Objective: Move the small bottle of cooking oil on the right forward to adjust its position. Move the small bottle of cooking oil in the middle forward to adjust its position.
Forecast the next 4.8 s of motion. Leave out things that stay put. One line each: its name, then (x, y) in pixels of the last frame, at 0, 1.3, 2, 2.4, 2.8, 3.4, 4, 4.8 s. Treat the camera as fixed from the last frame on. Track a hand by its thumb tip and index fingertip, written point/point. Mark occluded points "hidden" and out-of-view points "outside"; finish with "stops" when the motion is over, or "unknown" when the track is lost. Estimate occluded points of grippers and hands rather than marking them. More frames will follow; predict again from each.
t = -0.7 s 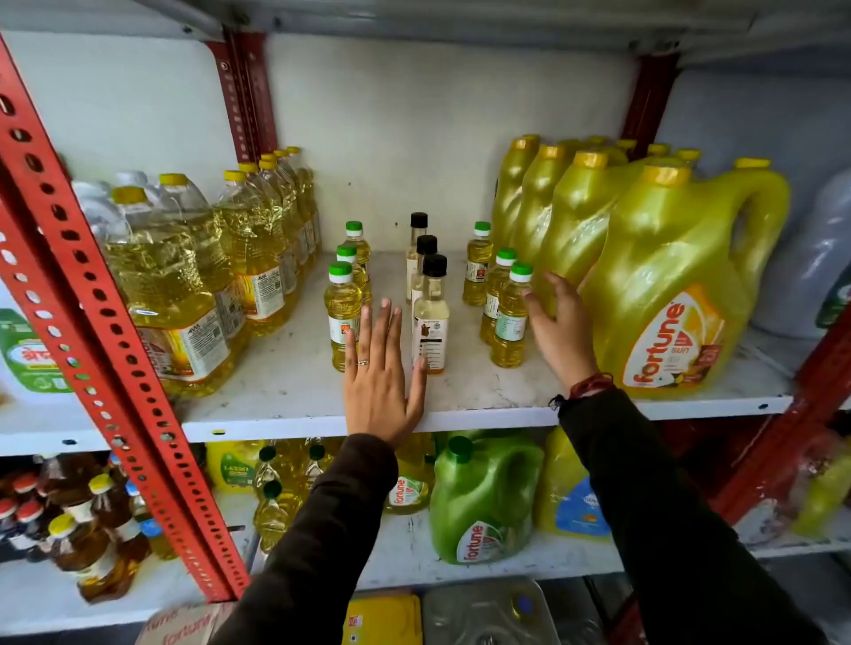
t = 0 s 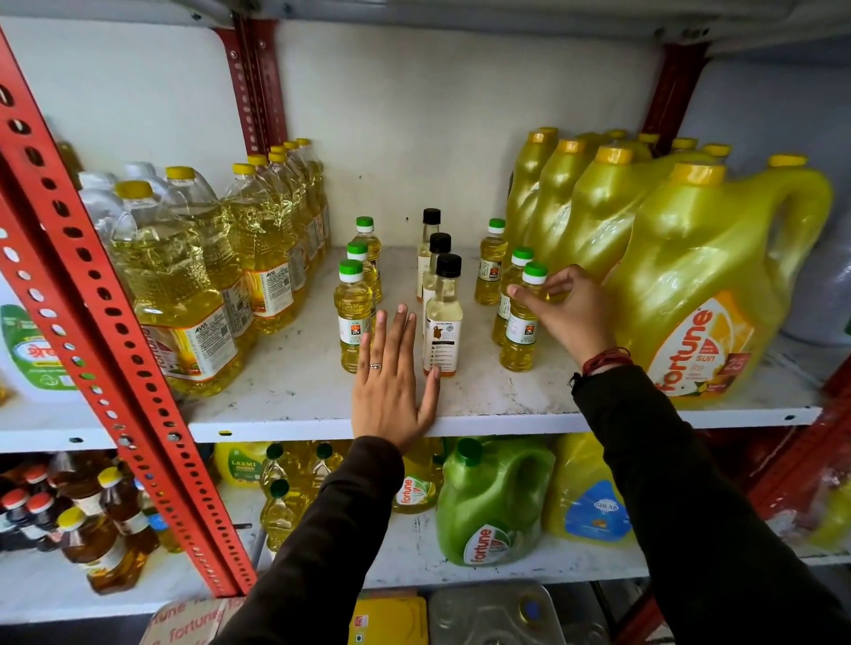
small green-capped oil bottle: (523, 322) (520, 323) (542, 345) (552, 354) (553, 355) (557, 349) stops
left hand: (433, 363)/(401, 313) (433, 364)/(399, 314) (430, 362)/(394, 313) (429, 361)/(393, 313) (429, 361)/(393, 312) (427, 359)/(390, 310) (424, 359)/(392, 311) (416, 360)/(393, 312)
right hand: (510, 285)/(540, 287) (512, 296)/(543, 279) (534, 324)/(554, 305) (541, 333)/(566, 310) (542, 333)/(567, 311) (448, 294)/(473, 267) (431, 298)/(455, 286) (436, 294)/(445, 294)

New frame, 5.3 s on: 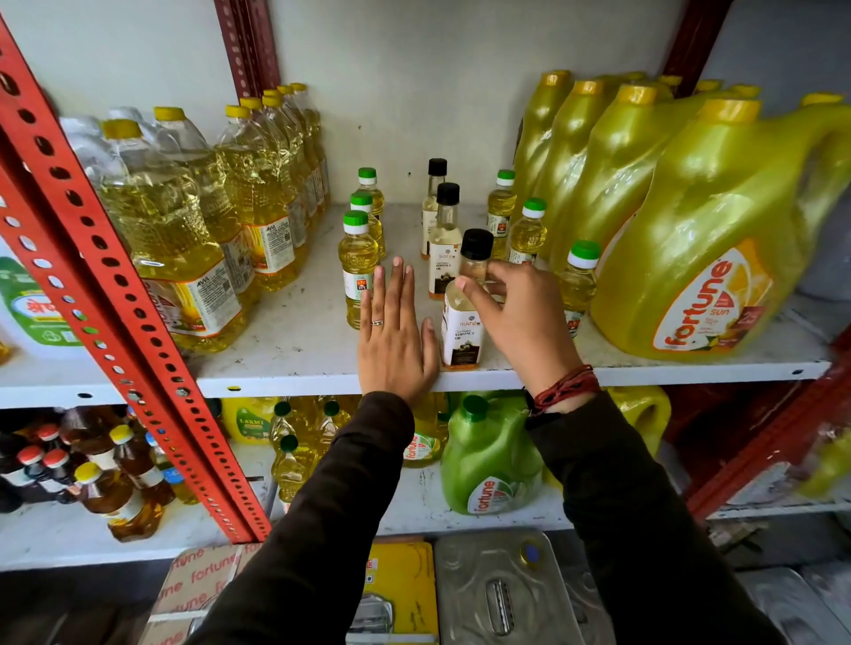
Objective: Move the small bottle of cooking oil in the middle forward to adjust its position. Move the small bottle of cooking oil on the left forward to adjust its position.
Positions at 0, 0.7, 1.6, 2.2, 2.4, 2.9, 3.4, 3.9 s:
small green-capped oil bottle: (359, 270) (359, 270) (356, 273) (354, 274) (355, 275) (356, 275) (351, 304) (349, 309)
left hand: (425, 316)/(398, 265) (425, 315)/(404, 265) (324, 320)/(296, 268) stops
right hand: (460, 271)/(471, 269) (450, 280)/(473, 268) (346, 246)/(354, 239) (337, 238)/(365, 229) (345, 250)/(360, 239) (338, 248)/(352, 241) (331, 275)/(348, 260) (328, 278)/(348, 263)

